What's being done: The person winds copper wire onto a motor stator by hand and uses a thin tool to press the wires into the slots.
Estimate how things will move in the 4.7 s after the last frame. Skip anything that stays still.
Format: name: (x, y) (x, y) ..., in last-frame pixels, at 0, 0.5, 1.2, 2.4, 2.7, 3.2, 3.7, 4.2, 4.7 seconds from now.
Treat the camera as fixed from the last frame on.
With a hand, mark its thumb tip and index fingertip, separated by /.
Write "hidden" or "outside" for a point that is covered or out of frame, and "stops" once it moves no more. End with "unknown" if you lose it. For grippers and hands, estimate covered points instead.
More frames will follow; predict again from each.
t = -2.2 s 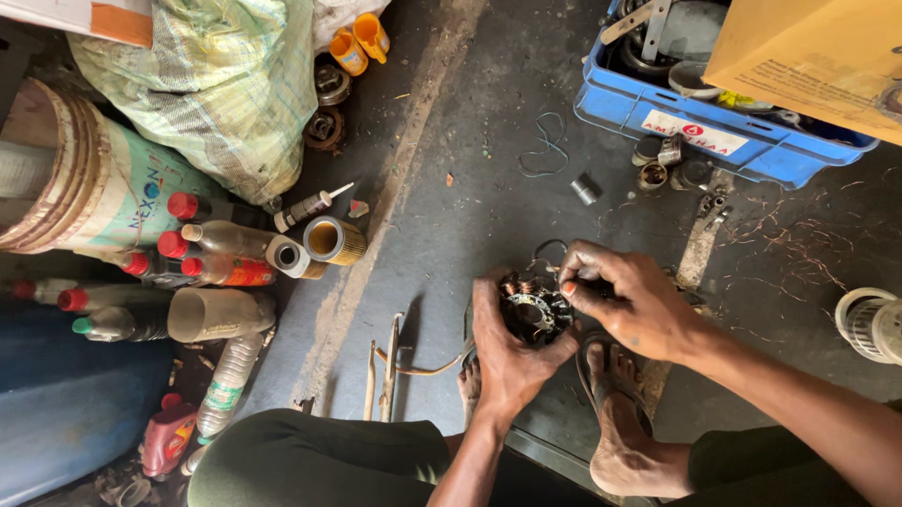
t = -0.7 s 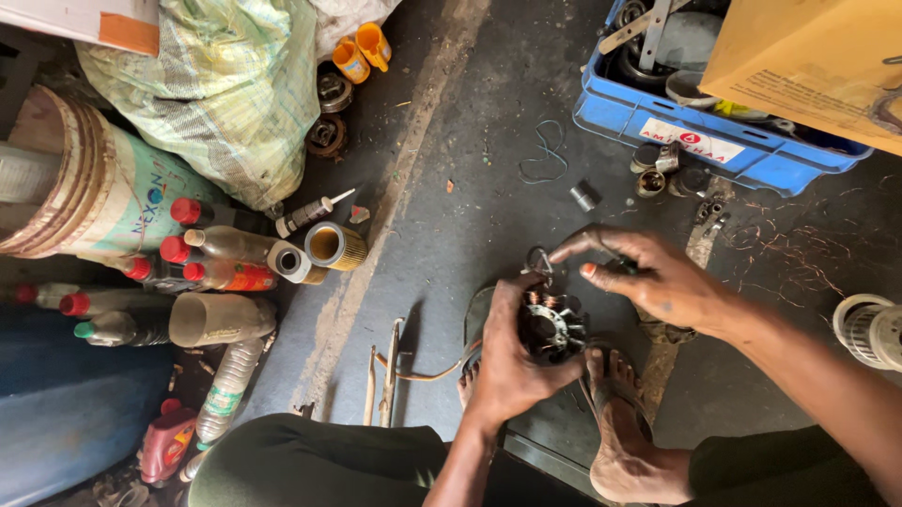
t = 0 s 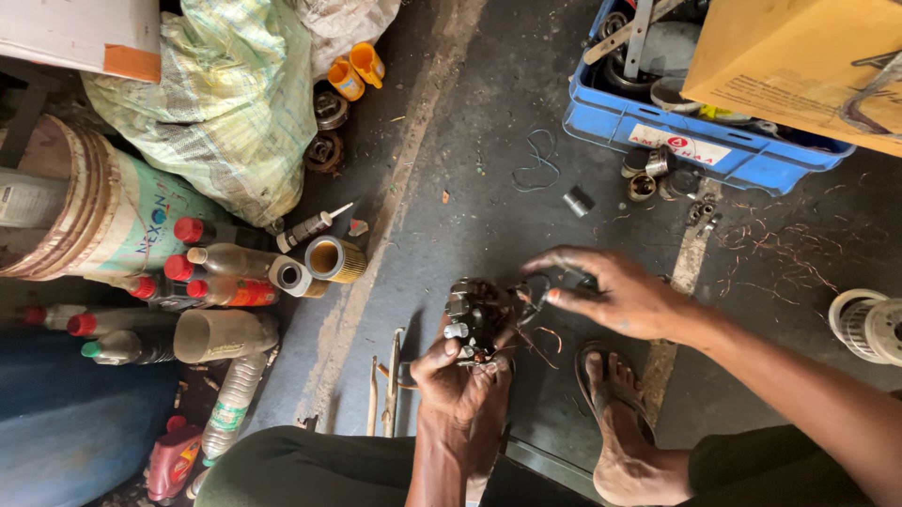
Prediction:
motor stator with copper windings: (478, 318) (476, 314) (383, 309) (397, 299) (415, 295) (476, 324) (472, 323) (478, 281) (461, 296)
small screwdriver: (581, 283) (571, 287) hidden (751, 102) (715, 121) (572, 276) (526, 285) (536, 258) (538, 278)
left hand: (453, 347)/(474, 286) (508, 345)/(455, 281) (357, 334)/(370, 275) (366, 305)/(384, 286) (422, 299)/(399, 271) (512, 337)/(437, 278) (514, 365)/(429, 274) (434, 328)/(445, 290) (474, 325)/(443, 280)
right hand: (548, 303)/(527, 271) (541, 308)/(526, 284) (483, 308)/(482, 293) (718, 99)/(731, 95) (692, 125)/(707, 112) (536, 299)/(527, 286) (496, 304)/(505, 306) (510, 266)/(511, 268) (509, 282)/(519, 281)

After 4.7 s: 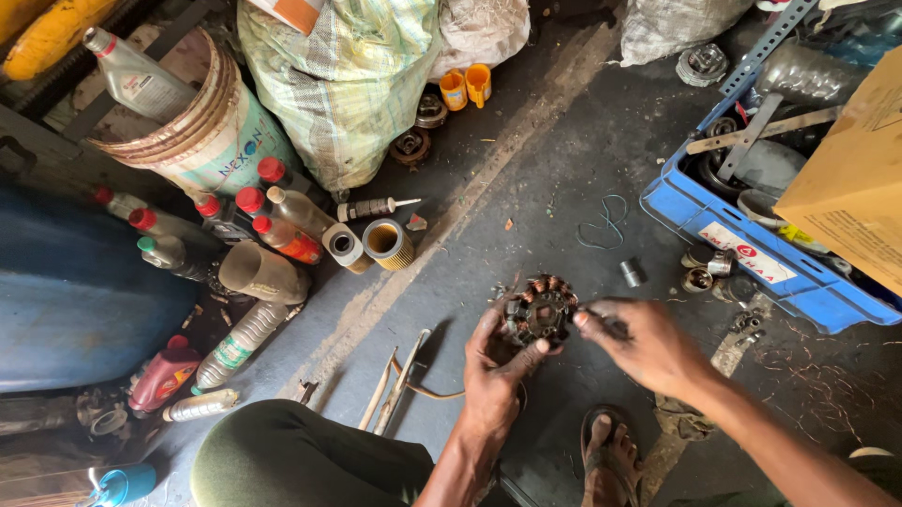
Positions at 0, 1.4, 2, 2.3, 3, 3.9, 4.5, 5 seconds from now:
motor stator with copper windings: (540, 313) (554, 344) (557, 342) (553, 335) (554, 324) (571, 346) (566, 346) (557, 339)
small screwdriver: (606, 323) (587, 343) (590, 345) (588, 337) (595, 343) (612, 337) (624, 332) (615, 331)
left hand: (546, 343)/(525, 293) (540, 325)/(538, 324) (539, 322)/(551, 329) (534, 320)/(545, 328) (530, 319)/(536, 317) (545, 329)/(538, 321) (539, 328)/(548, 323) (552, 342)/(548, 323)
right hand: (579, 316)/(584, 320) (558, 352)/(555, 345) (561, 347)/(565, 331) (562, 345)/(567, 326) (568, 339)/(566, 325) (572, 353)/(580, 303) (584, 341)/(587, 324) (580, 338)/(584, 325)

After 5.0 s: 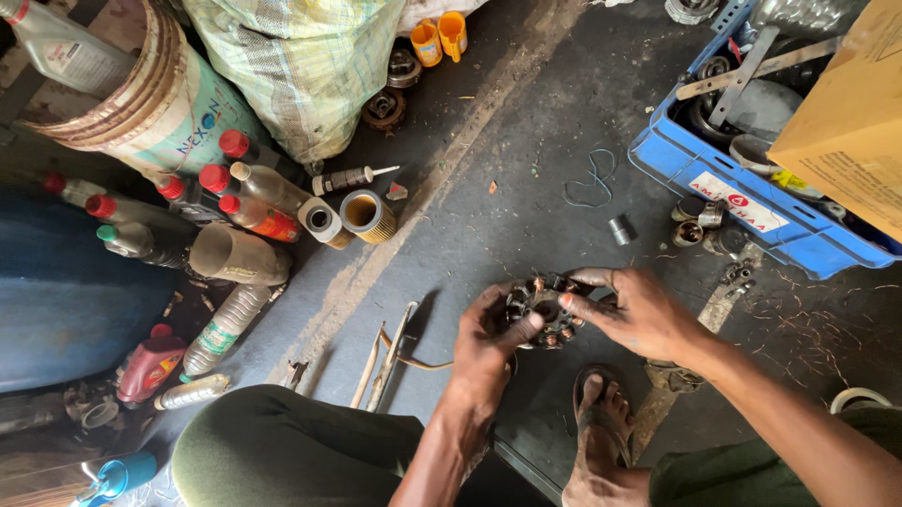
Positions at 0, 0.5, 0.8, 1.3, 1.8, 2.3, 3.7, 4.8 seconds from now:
motor stator with copper windings: (543, 310) (535, 312) (535, 310) (549, 317) (552, 339) (547, 347) (554, 337) (539, 310)
small screwdriver: (602, 297) (626, 274) (593, 292) (604, 297) (600, 315) (596, 322) (605, 308) (616, 290)
left hand: (537, 314)/(532, 294) (548, 321)/(525, 284) (544, 316)/(524, 286) (546, 326)/(536, 291) (543, 330)/(550, 301) (541, 333)/(552, 308) (554, 359)/(559, 319) (547, 382)/(565, 357)
right hand: (566, 308)/(570, 293) (623, 302)/(586, 261) (620, 328)/(576, 278) (628, 328)/(595, 283) (609, 319)/(592, 303) (618, 328)/(604, 316) (623, 316)/(599, 301) (579, 316)/(578, 306)

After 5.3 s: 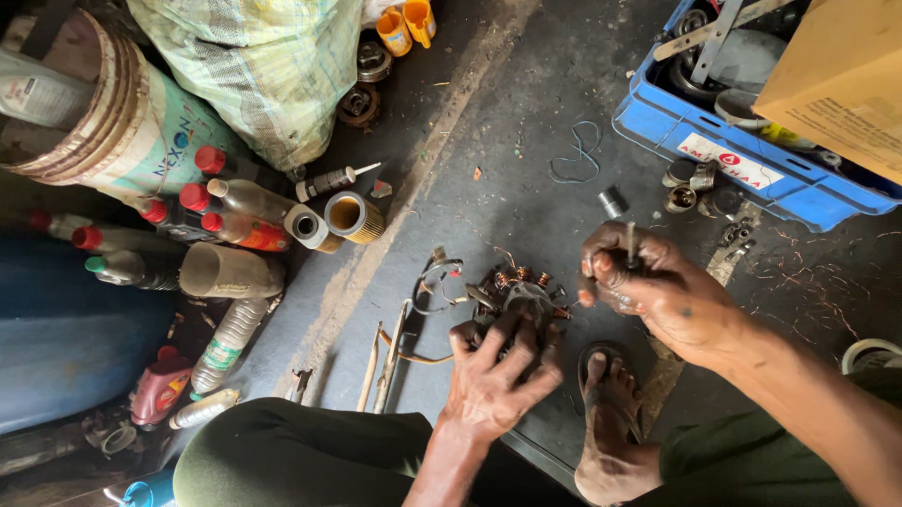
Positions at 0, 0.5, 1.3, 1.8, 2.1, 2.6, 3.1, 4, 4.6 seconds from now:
motor stator with copper windings: (519, 304) (540, 319) (529, 333) (520, 323) (516, 321) (527, 330) (526, 344) (510, 325) (513, 325)
small screwdriver: (631, 249) (644, 262) (579, 290) (585, 301) (590, 301) (584, 302) (586, 315) (556, 299) (565, 294)
left hand: (544, 377)/(556, 362) (540, 332)/(522, 302) (515, 312)/(519, 288) (532, 336)/(526, 300) (534, 343)/(528, 303) (532, 344)/(532, 306) (534, 353)/(544, 316) (518, 329)/(519, 298) (517, 321)/(516, 293)
right hand: (592, 265)/(589, 274) (586, 263)/(573, 263) (621, 304)/(578, 278) (622, 314)/(579, 293) (618, 321)/(588, 294) (630, 322)/(590, 299) (629, 322)/(592, 312) (575, 306)/(561, 294) (573, 294)/(569, 283)

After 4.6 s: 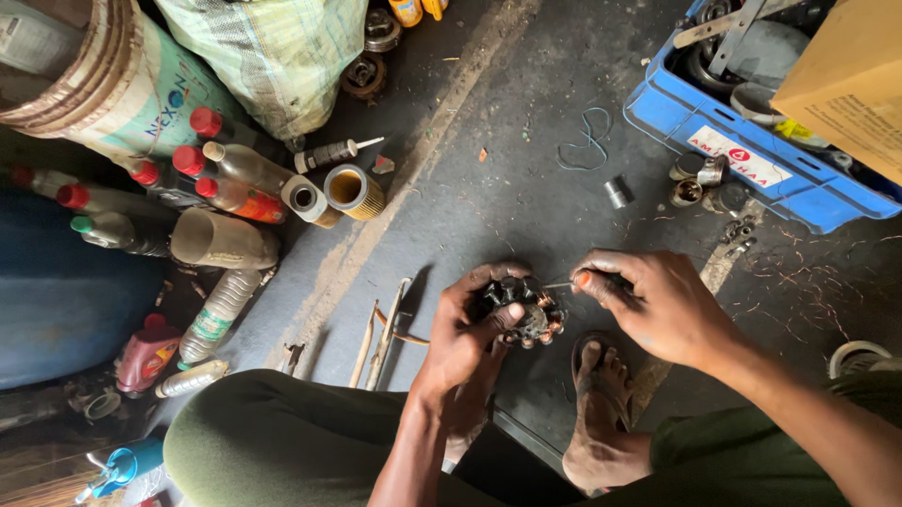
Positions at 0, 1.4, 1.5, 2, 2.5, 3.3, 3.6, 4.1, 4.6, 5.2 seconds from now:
small screwdriver: (575, 283) (564, 300) (564, 299) (567, 291) (605, 257) (565, 294) (561, 287) (645, 222) (587, 277) (601, 257)
left hand: (526, 308)/(526, 279) (538, 311)/(527, 286) (539, 309)/(525, 284) (536, 300)/(524, 278) (541, 310)/(530, 286) (553, 320)/(537, 294) (542, 313)/(525, 289) (543, 310)/(528, 288) (550, 317)/(530, 282) (551, 324)/(535, 296)
right hand: (584, 283)/(580, 273) (569, 308)/(568, 320) (566, 305)/(565, 324) (575, 287)/(574, 314) (608, 257)/(609, 266) (593, 334)/(575, 278) (566, 287)/(570, 282) (657, 218)/(642, 258) (558, 295)/(575, 287) (571, 260)/(586, 243)

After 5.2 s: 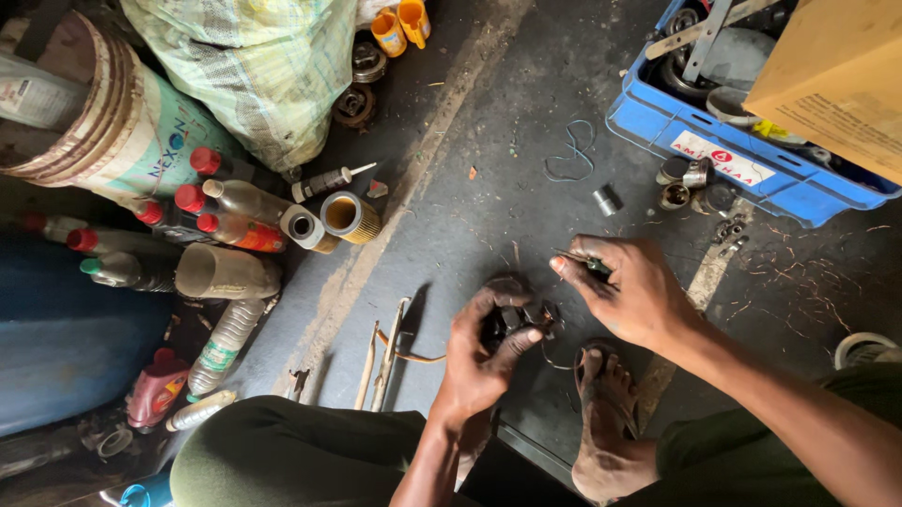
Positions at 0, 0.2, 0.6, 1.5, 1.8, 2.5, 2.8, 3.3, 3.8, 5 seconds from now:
motor stator with copper windings: (519, 321) (524, 325) (530, 322) (543, 326) (547, 326) (532, 316) (527, 317) (553, 332) (554, 346) (503, 345)
small screwdriver: (585, 262) (583, 279) (585, 299) (611, 282) (620, 283) (624, 263) (632, 261) (601, 269) (613, 273) (605, 288)
left hand: (540, 330)/(524, 303) (546, 342)/(528, 310) (554, 345)/(542, 291) (550, 393)/(547, 348) (552, 388)/(545, 347) (546, 386)/(539, 337) (546, 389)/(533, 328) (557, 404)/(560, 334) (578, 369)/(569, 322) (506, 322)/(501, 303)
right hand: (556, 267)/(570, 249) (559, 277)/(570, 273) (562, 306)/(568, 294) (566, 305)/(555, 292) (581, 315)/(571, 301) (580, 279)/(574, 272) (586, 293)/(576, 274) (559, 304)/(553, 285) (571, 308)/(565, 293) (599, 305)/(571, 286)

